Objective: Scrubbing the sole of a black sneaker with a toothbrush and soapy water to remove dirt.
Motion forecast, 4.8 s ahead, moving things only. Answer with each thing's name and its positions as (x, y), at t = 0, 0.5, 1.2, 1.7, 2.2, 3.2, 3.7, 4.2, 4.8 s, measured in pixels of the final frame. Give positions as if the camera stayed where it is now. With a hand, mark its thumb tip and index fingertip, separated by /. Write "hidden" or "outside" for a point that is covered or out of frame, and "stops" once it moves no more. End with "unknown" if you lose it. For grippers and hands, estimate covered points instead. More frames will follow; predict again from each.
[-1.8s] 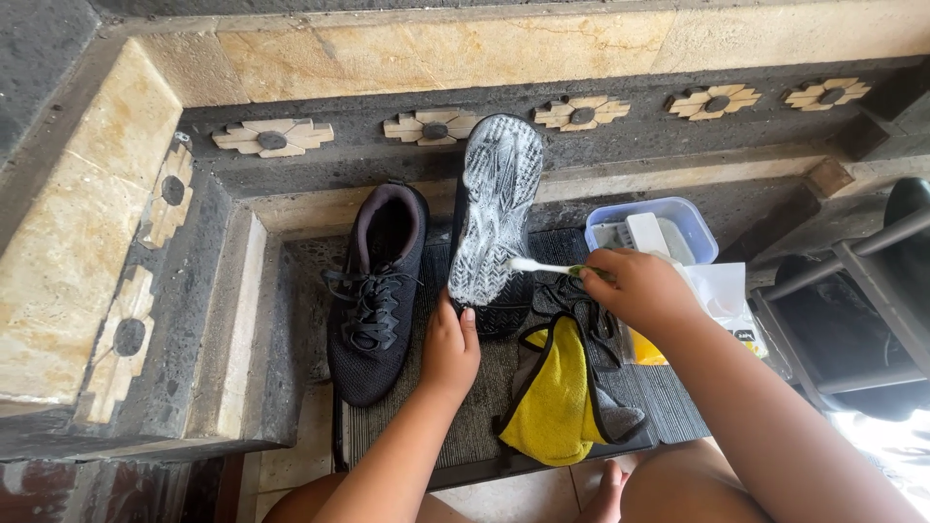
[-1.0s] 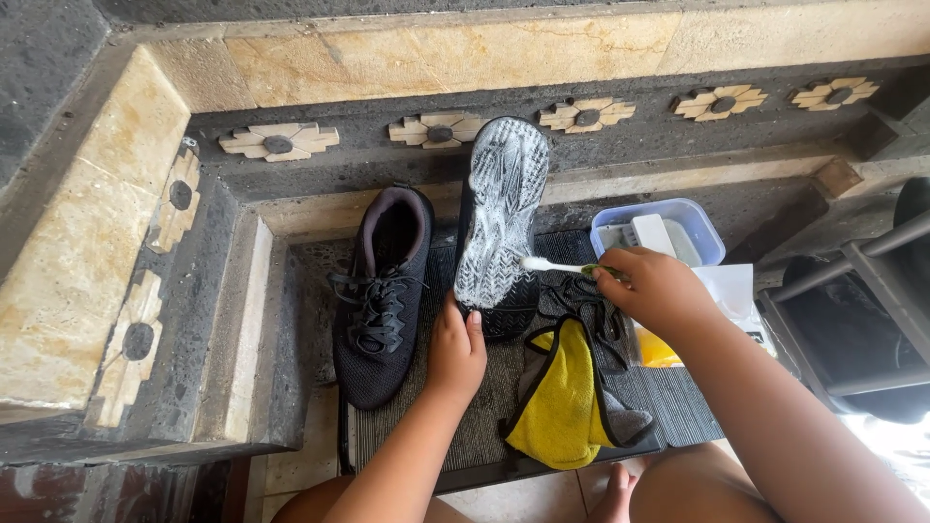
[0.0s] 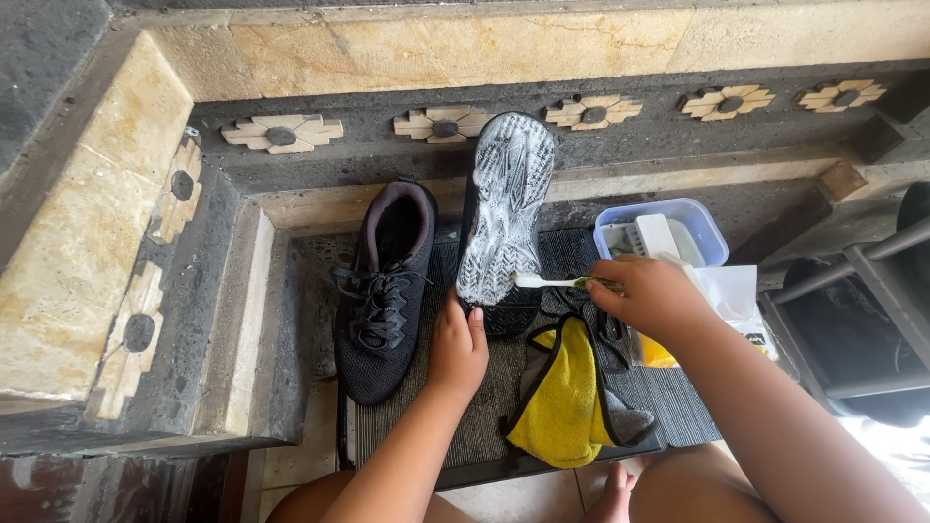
white and green toothbrush: (583, 283) (593, 273) (585, 285) (589, 281) (592, 277) (584, 281) (581, 283) (575, 286) (570, 300)
right hand: (589, 285)/(595, 285) (601, 276)/(608, 276) (592, 286)/(596, 286) (596, 282)/(603, 284) (601, 282)/(606, 281) (590, 284)/(599, 284) (589, 287)/(599, 284) (583, 288)/(591, 288) (575, 302)/(581, 298)

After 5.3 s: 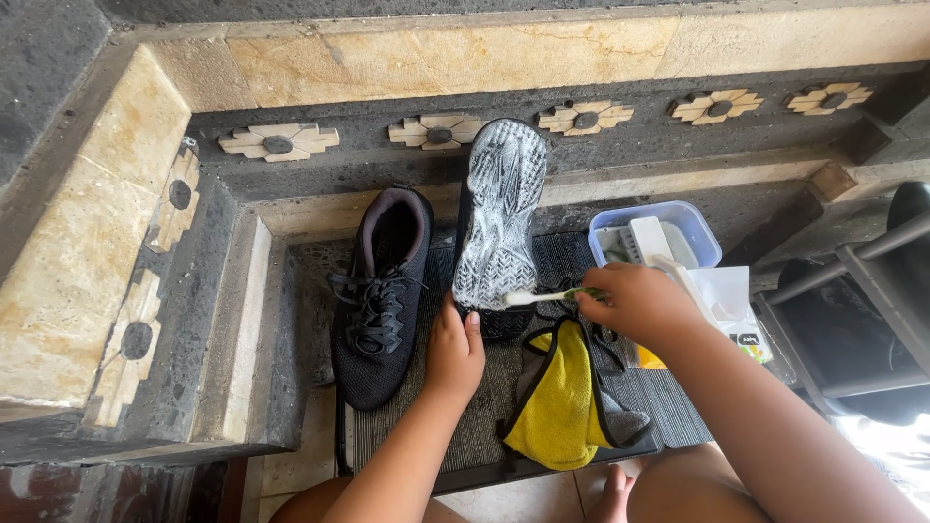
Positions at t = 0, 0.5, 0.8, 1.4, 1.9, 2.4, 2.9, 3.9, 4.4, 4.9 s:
white and green toothbrush: (573, 295) (579, 290) (570, 306) (591, 286) (592, 287) (587, 292) (583, 291) (583, 296) (590, 289) (660, 252)
right hand: (576, 295)/(586, 294) (584, 294)/(593, 289) (577, 306)/(583, 304) (599, 289)/(607, 286) (598, 289)/(607, 287) (594, 293)/(601, 290) (593, 294)/(598, 290) (588, 299)/(597, 295) (598, 294)/(604, 292) (648, 281)/(667, 260)

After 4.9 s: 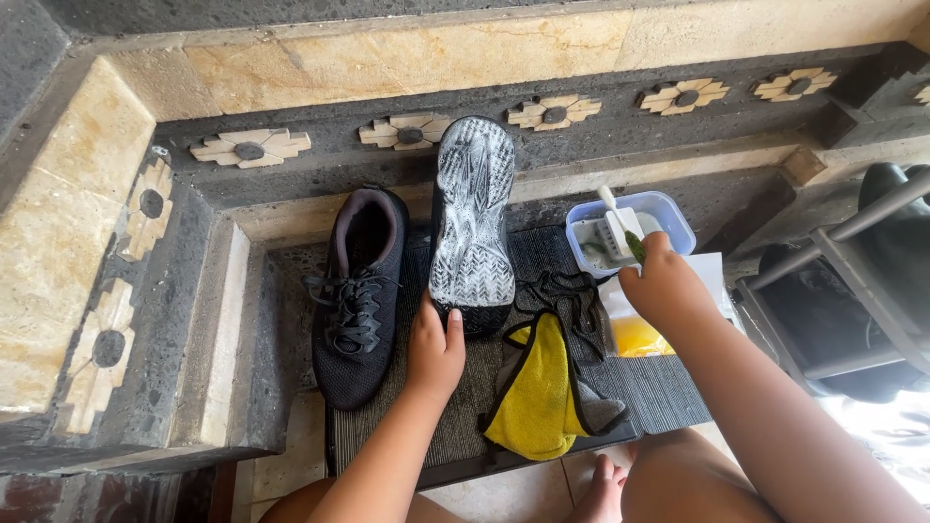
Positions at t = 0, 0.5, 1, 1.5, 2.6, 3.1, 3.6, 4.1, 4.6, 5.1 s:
white and green toothbrush: (634, 243) (613, 260) (609, 254) (604, 255) (624, 262) (614, 218) (505, 301) (510, 296) (510, 292) (513, 303)
left hand: (453, 311)/(430, 288) (463, 319)/(427, 288) (462, 317)/(431, 285) (462, 317)/(431, 285) (464, 323)/(431, 293) (468, 333)/(428, 303) (467, 339)/(440, 310) (469, 337)/(443, 315) stops
right hand: (623, 272)/(642, 251) (644, 285)/(620, 265) (644, 278)/(607, 242) (637, 276)/(606, 261) (635, 268)/(635, 262) (638, 243)/(623, 211) (539, 306)/(523, 289) (540, 299)/(526, 283) (538, 298)/(522, 282) (541, 306)/(527, 296)

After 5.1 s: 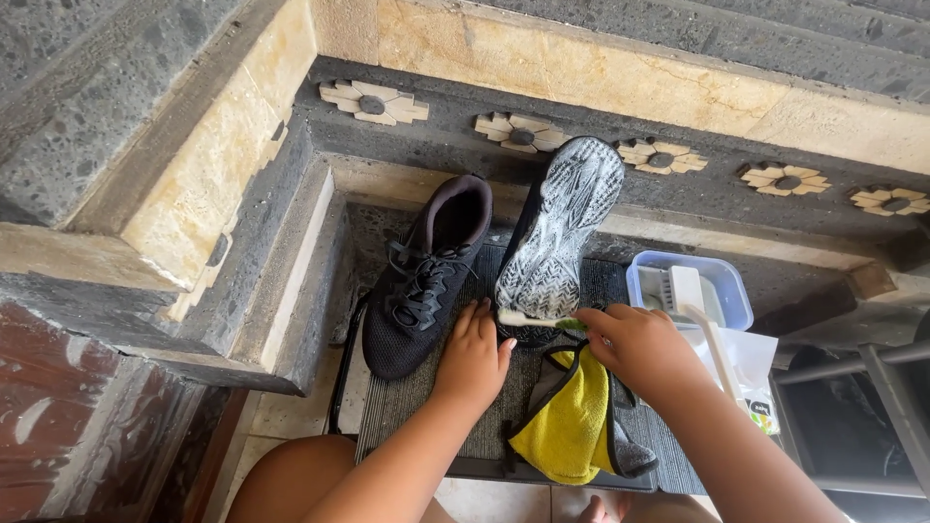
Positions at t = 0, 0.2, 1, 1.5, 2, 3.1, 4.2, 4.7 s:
white and green toothbrush: (567, 323) (574, 309) (578, 312) (566, 311) (561, 323) (586, 320) (580, 341) (589, 336)
right hand: (595, 333)/(583, 320) (603, 326)/(591, 306) (602, 325)/(599, 312) (594, 327)/(590, 315) (583, 339)/(582, 328) (606, 335)/(611, 330) (605, 352)/(598, 341) (615, 348)/(609, 335)

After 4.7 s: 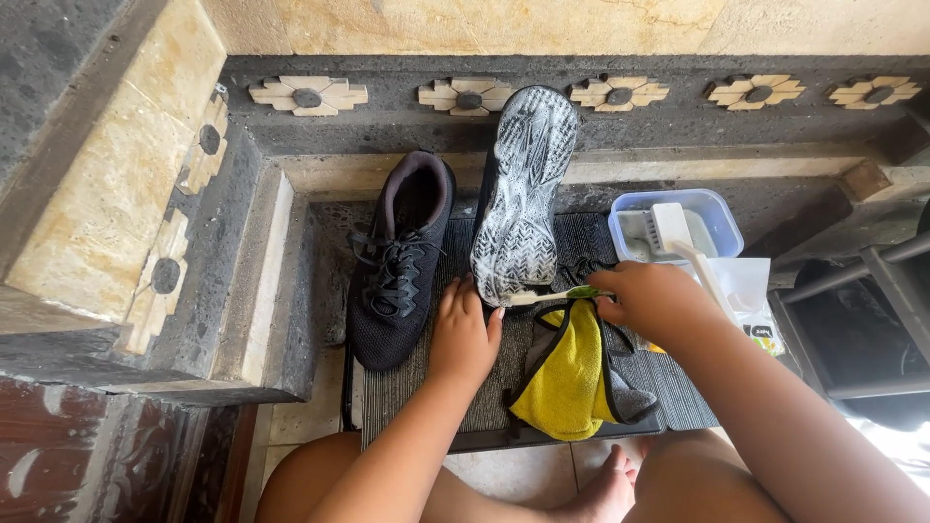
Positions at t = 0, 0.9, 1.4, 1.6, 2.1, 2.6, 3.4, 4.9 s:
white and green toothbrush: (577, 292) (584, 285) (590, 283) (584, 300) (598, 292) (603, 286) (602, 291) (582, 301)
right hand: (605, 300)/(597, 288) (610, 294)/(608, 284) (613, 296)/(612, 282) (608, 305)/(599, 293) (621, 301)/(613, 288) (623, 301)/(621, 285) (631, 304)/(621, 289) (612, 309)/(596, 291)

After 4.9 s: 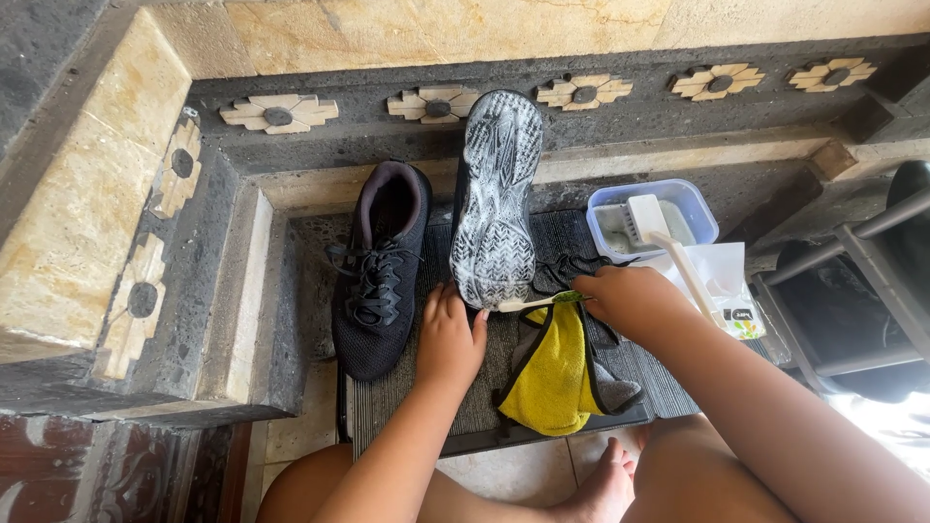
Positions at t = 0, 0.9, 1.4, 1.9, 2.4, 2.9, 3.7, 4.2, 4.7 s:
white and green toothbrush: (564, 296) (540, 304) (536, 308) (541, 302) (559, 298) (570, 290) (636, 240) (629, 237) (629, 232)
right hand: (594, 303)/(578, 286) (568, 308)/(555, 296) (566, 310)/(555, 301) (570, 304)/(560, 295) (588, 296)/(576, 288) (596, 294)/(589, 284) (651, 292)/(645, 253) (644, 280)/(637, 242) (650, 266)/(640, 238)

